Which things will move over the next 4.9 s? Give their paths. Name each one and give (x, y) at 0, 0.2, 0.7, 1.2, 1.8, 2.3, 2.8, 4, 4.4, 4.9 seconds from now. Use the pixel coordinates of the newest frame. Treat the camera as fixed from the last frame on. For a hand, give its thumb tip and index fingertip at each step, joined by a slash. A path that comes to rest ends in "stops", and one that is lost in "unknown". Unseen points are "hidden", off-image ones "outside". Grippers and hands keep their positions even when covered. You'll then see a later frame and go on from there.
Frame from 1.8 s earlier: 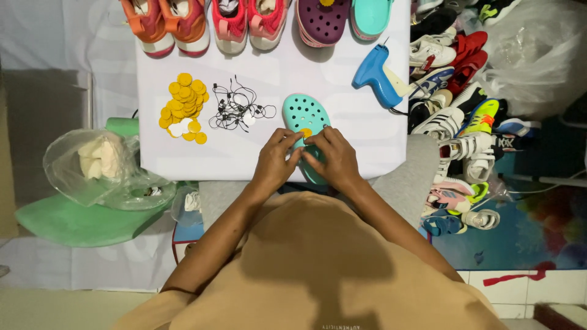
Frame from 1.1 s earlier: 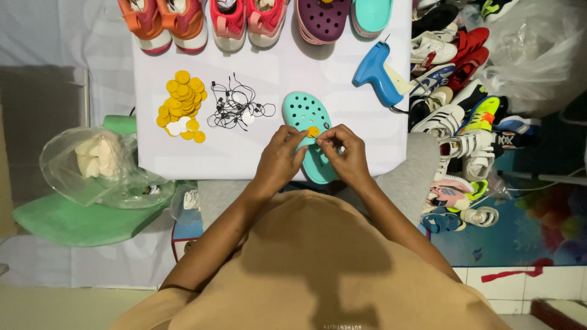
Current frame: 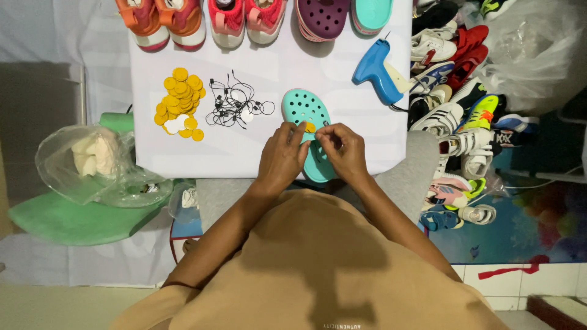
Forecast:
left hand: (308, 142)/(305, 124) (308, 143)/(308, 125) (307, 145)/(304, 128) (307, 145)/(305, 132) (308, 144)/(305, 132) (309, 146)/(307, 131) (314, 142)/(309, 130) (309, 160)/(297, 138) (302, 161)/(292, 132) (297, 158)/(293, 130)
right hand: (319, 137)/(319, 135) (318, 131)/(317, 130) (316, 126)/(315, 125) (321, 131)/(320, 130) (322, 162)/(318, 157) (318, 162)/(327, 149) (315, 169)/(314, 167) (339, 159)/(352, 136) (325, 170)/(339, 142) (327, 171)/(337, 150)

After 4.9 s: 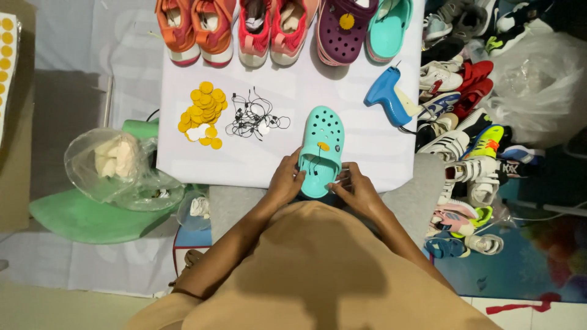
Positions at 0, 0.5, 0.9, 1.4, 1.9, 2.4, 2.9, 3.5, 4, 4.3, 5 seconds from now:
bunch of black tag strings: (253, 116) (253, 116) (253, 116) (253, 116) (253, 116) (253, 116) (266, 117) (275, 116) (270, 115) (266, 111) (266, 111)
left hand: (303, 174)/(301, 148) (312, 163)/(301, 147) (313, 165)/(302, 148) (305, 171)/(298, 150) (302, 169)/(299, 154) (266, 143)/(243, 124) (281, 138)/(263, 115) (284, 145)/(276, 127) (277, 139)/(271, 126) (296, 159)/(296, 140) (314, 185)/(302, 162)
right hand: (331, 186)/(341, 167) (330, 181)/(343, 157) stops

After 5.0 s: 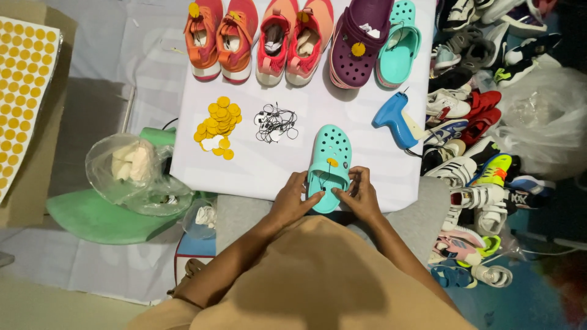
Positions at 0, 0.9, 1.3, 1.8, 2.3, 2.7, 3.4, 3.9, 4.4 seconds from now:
turquoise clog: (329, 168) (363, 161) (347, 155) (384, 155) (381, 155) (373, 161) (388, 165) (382, 158) (419, 68)
yellow tag with black string: (332, 162) (375, 158) (359, 153) (398, 159) (394, 159) (384, 166) (399, 176) (391, 169) (428, 77)
left hand: (321, 196)/(311, 174) (343, 143)/(343, 126) (314, 149)/(303, 140) (354, 138)/(347, 121) (358, 169)/(342, 145) (357, 187)/(347, 156) (360, 197)/(349, 160) (352, 166)/(345, 150) (364, 176)/(371, 166)
right hand: (335, 190)/(352, 172) (388, 203)/(407, 190) (392, 204)/(406, 189) (387, 202)/(403, 188) (383, 199)/(404, 183) (375, 197)/(388, 183) (374, 209)/(379, 185) (372, 202)/(383, 177) (404, 119)/(422, 100)

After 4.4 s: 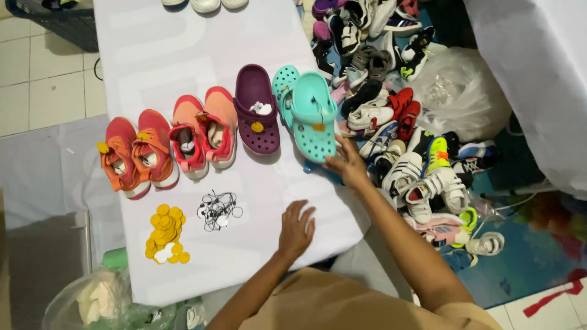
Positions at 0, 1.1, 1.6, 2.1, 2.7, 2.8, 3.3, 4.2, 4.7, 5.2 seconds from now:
turquoise clog: (314, 117) (293, 97) stops
yellow tag with black string: (319, 127) (303, 100) stops
blue tagging gun: (321, 170) (313, 150) (328, 159) stops
white sneaker with black stripes and paper stuffing: (405, 174) (405, 174) (405, 174) (405, 174) (405, 174) (405, 174) (405, 174) (383, 183) (344, 186) (286, 189)
white sneaker with black stripes and red insole: (429, 186) (429, 186) (429, 186) (429, 186) (429, 186) (429, 186) (418, 172) (399, 179) (384, 169) (363, 157)
left hand: (313, 219)/(315, 208) (310, 216)/(313, 212) (308, 214)/(313, 208) (301, 216)/(304, 211) (302, 224)/(304, 212) (303, 227)/(305, 216) (379, 242)/(382, 239) (325, 253)/(328, 246) (333, 247)/(331, 236) (340, 235)/(309, 204)
right hand: (326, 157)/(336, 134) (313, 152)/(325, 132) (318, 227)/(319, 210) (318, 252)/(314, 236) (351, 231)/(352, 218) (372, 223)/(375, 213) (377, 200)/(386, 184) (404, 190)/(403, 187) unknown

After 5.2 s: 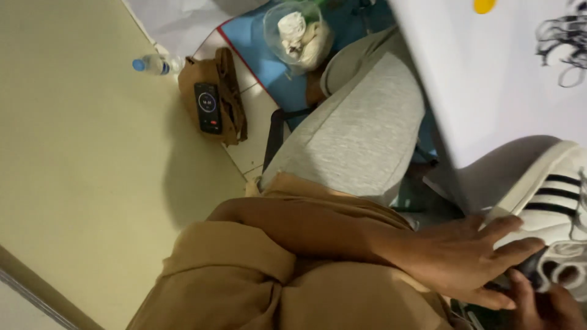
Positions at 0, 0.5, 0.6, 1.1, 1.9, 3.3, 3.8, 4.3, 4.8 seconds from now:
white sneaker with black stripes and paper stuffing: (541, 202) (527, 173) (539, 163) (582, 188) (579, 185) (568, 190) (570, 182) (564, 176) (568, 173)
white sneaker with black stripes and red insole: (564, 266) (542, 240) (544, 235) (572, 253) outside outside outside (586, 260) outside
left hand: (504, 306)/(545, 253) (466, 226)/(507, 201) (468, 214)/(493, 194) (472, 216)/(496, 199) (483, 217)/(491, 199) (485, 228)/(502, 204) (487, 226)/(509, 202) (490, 227)/(517, 199) (494, 225)/(517, 198)
right hand: (529, 290)/(524, 268) (469, 234)/(482, 223) (472, 233)/(487, 219) (464, 239)/(509, 234) outside outside (544, 316)/outside (478, 262)/(510, 273) (513, 262)/(536, 270)

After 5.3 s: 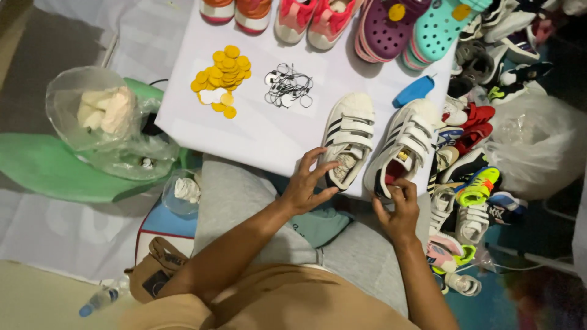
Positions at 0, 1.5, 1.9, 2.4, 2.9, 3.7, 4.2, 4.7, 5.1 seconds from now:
blue tagging gun: (415, 92) (415, 92) (415, 92) (415, 92) (420, 111) (494, 176) (351, 163) (228, 104) (199, 99)
white sneaker with black stripes and red insole: (404, 149) (415, 158) (404, 154) (399, 156) (391, 166) (409, 144) (412, 150) stops
pile of yellow round tags: (221, 78) (252, 74) (235, 81) stops
left hand: (338, 191)/(339, 165) (312, 87)/(296, 67) (286, 110)/(285, 98) (306, 140)/(294, 144) (345, 185)/(346, 185) (399, 199)/(402, 177) (365, 206)/(365, 181) (244, 133)/(228, 113) (218, 120)/(182, 101)
right hand: (373, 196)/(385, 191) (401, 206)/(409, 206) (391, 199)/(400, 199) (382, 200)/(394, 197) (415, 141)/(440, 123) (515, 205)/(489, 175) (346, 208)/(378, 168) (310, 227)/(310, 204) (303, 218)/(302, 213)

